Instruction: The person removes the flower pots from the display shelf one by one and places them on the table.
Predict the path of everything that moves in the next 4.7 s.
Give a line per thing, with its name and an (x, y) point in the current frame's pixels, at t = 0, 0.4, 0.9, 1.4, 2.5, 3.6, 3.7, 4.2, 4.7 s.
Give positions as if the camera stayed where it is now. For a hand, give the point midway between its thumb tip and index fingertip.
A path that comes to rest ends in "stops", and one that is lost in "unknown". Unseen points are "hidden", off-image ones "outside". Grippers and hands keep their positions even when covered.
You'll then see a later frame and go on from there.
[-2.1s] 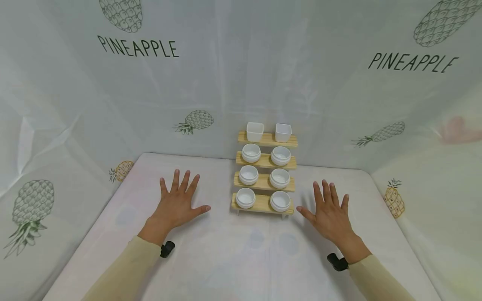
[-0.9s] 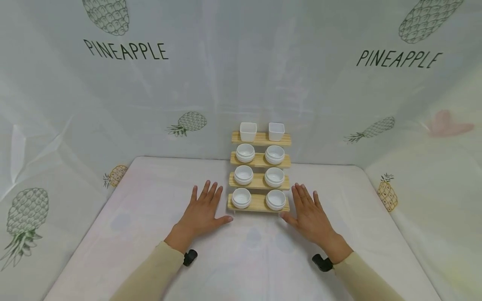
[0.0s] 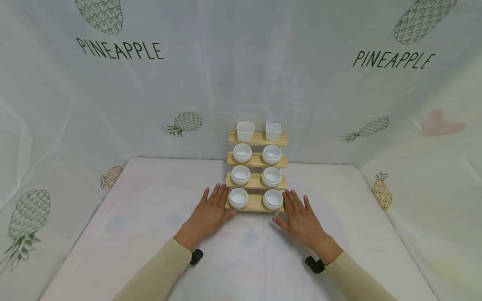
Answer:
round white flower pot: (273, 199) (273, 199) (273, 199) (273, 199) (272, 199) (304, 189) (301, 189) (294, 187) (292, 184)
right hand: (281, 209) (281, 208) (289, 204) (283, 202) (276, 203) (308, 193) (306, 193) (299, 190) (296, 187)

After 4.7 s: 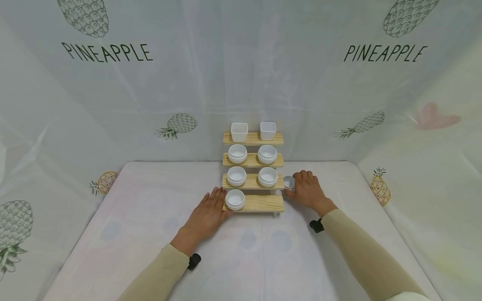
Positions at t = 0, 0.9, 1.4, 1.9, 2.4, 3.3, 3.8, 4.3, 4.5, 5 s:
round white flower pot: (235, 200) (235, 200) (235, 200) (235, 200) (234, 200) (268, 204) (304, 190) (310, 185) stops
right hand: (294, 186) (301, 175) (253, 195) (238, 206) (237, 204) (273, 208) (312, 194) (317, 188) (315, 188) (313, 187)

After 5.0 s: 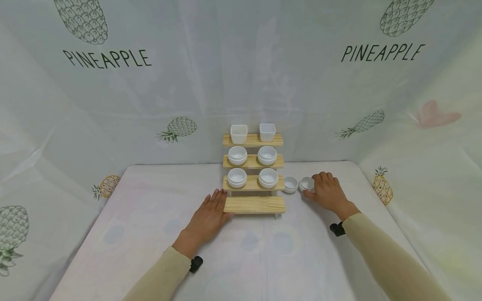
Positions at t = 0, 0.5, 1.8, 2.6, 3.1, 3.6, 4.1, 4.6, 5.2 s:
round white flower pot: (268, 177) (268, 177) (268, 177) (267, 178) (273, 177) (308, 169) (330, 177) (329, 183) (324, 184)
right hand: (314, 188) (313, 187) (276, 179) (272, 182) (279, 180) (315, 172) (337, 179) (336, 186) (332, 187)

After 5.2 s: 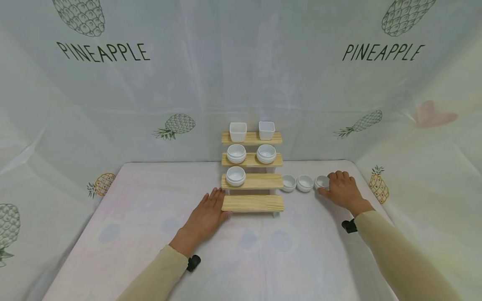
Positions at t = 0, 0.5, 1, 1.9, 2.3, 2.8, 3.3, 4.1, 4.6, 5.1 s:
right hand: (330, 186) (329, 186) (329, 186) (315, 175) (288, 173) (253, 177) (237, 178) (237, 179) (239, 180) (248, 181)

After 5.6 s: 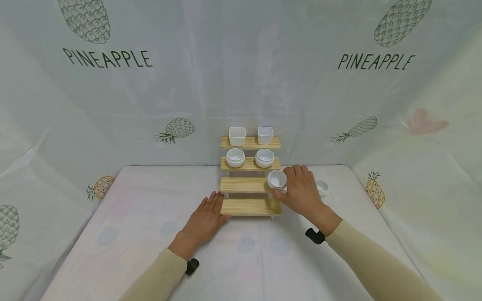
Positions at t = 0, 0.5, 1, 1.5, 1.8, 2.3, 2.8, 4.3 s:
round white flower pot: (277, 180) (315, 178) (337, 181) (338, 185) (337, 186) (335, 187) (336, 187) hidden
right hand: (282, 183) (322, 181) (344, 184) (347, 191) (346, 192) (344, 192) (344, 193) (310, 171)

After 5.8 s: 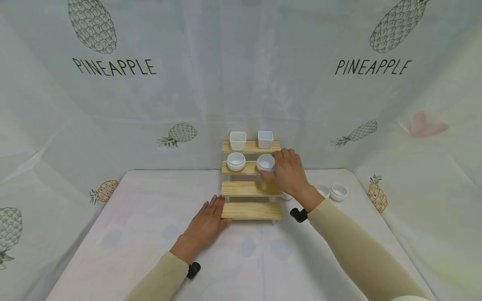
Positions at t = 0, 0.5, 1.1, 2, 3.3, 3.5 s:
round white flower pot: (266, 163) (283, 175) (297, 201) (290, 209) hidden hidden
right hand: (270, 166) (288, 178) (302, 205) (295, 213) (249, 170) (242, 165)

